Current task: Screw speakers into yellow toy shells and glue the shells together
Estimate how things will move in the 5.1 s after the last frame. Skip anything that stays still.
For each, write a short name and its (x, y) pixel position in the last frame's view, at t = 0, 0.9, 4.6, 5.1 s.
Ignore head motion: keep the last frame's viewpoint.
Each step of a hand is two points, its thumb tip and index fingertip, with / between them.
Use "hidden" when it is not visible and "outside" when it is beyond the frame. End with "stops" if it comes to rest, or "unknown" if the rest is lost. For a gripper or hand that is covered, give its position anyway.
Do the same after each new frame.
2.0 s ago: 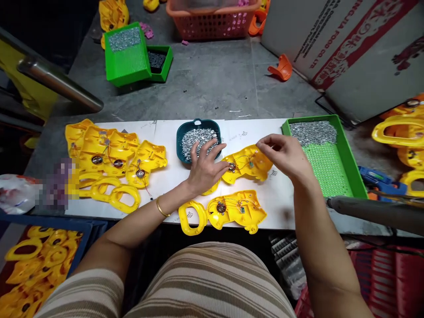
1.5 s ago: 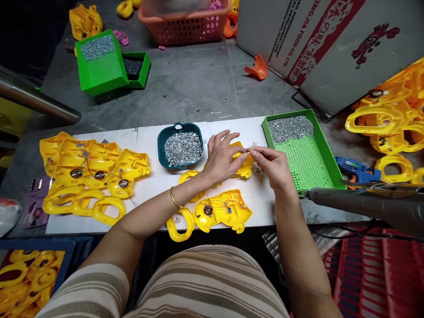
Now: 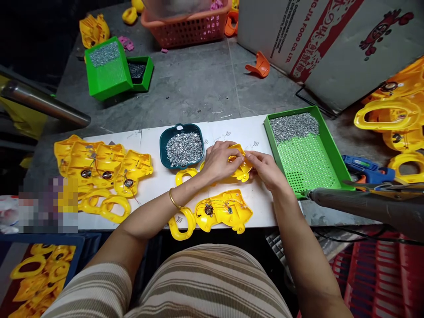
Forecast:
yellow toy shell half with loop handle: (233, 168) (212, 203) outside outside
left hand: (241, 156)/(241, 160) (242, 204)/(241, 178) (249, 260)/(249, 249) (245, 255)/(245, 246)
right hand: (242, 152)/(239, 158) (243, 192)/(234, 173) outside outside

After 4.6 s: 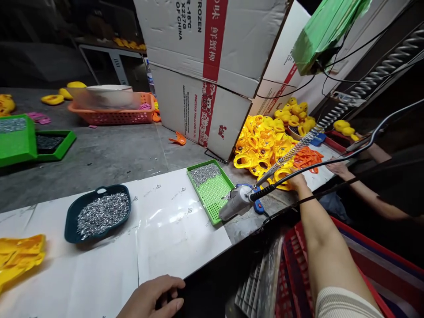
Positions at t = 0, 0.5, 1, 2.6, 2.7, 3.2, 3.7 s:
left hand: (182, 299)/(185, 290) (177, 296)/(182, 289) (180, 292)/(183, 286) (157, 296)/(163, 290) (159, 298)/(162, 292) (175, 297)/(174, 292) (203, 233)/(206, 215)

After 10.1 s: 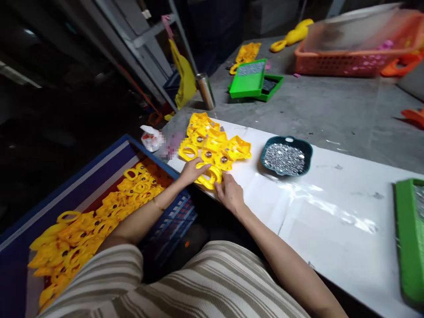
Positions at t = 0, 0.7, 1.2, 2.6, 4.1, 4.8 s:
yellow toy shell half with loop handle: (225, 160) (358, 257) (347, 254) stops
yellow toy shell half with loop handle: (209, 153) (306, 224) (291, 217) stops
small round speaker with wires: (224, 160) (349, 255) (348, 255) (372, 243) (338, 256) (338, 256)
small round speaker with wires: (208, 155) (302, 224) (286, 216) stops
left hand: (210, 164)/(204, 168) (305, 253)/(294, 247) (277, 226)/(274, 213) (381, 242)/(363, 238) (323, 247)/(358, 246) (329, 251)/(365, 246)
right hand: (215, 183)/(218, 176) (345, 306)/(339, 282) (383, 311)/(382, 292) (367, 255)/(380, 249) (336, 260)/(338, 256) (344, 267)/(341, 257)

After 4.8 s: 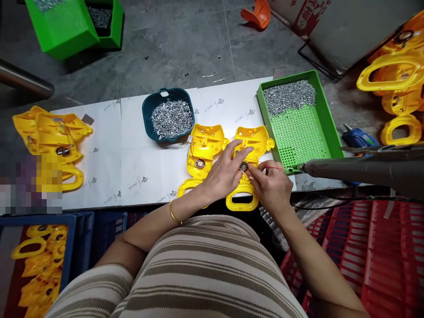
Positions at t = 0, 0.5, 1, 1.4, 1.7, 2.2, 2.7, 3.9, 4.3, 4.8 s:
small round speaker with wires: (244, 166) (242, 166) (242, 168) (243, 167) (240, 167) (240, 166) (240, 165) (233, 157) stops
left hand: (238, 168)/(252, 149) (238, 166)/(252, 146) (236, 168)/(254, 146) (235, 167)/(252, 149) (237, 188)/(237, 169) (232, 191)/(237, 163) (232, 186)/(238, 163) (194, 172)/(186, 154) (193, 161)/(190, 156) (193, 163)/(196, 144)
right hand: (249, 171)/(248, 164) (247, 170)/(245, 166) (282, 201)/(280, 193) (267, 180)/(265, 175) (260, 182)/(257, 179) (243, 180)/(241, 177) (243, 186)/(240, 176) (202, 170)/(210, 171) (203, 170)/(210, 170) (194, 163)/(198, 165)

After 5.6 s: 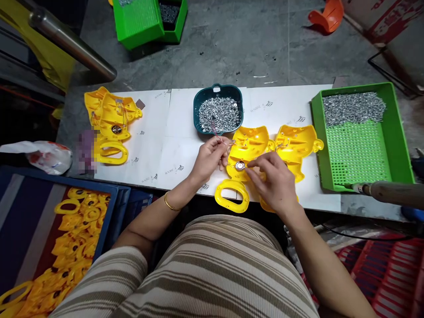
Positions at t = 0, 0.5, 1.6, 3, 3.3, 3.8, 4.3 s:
left hand: (229, 141)/(230, 144) (231, 166)/(236, 162) (239, 160)/(241, 159) (237, 167)/(239, 146) (237, 167)/(241, 146) (238, 166)/(242, 148) (239, 162)/(242, 157)
right hand: (249, 166)/(250, 165) (249, 169)/(246, 166) (248, 167)/(249, 161) (246, 167)/(246, 165) (248, 168)/(245, 167) (246, 175)/(248, 168) (251, 170)/(253, 171)

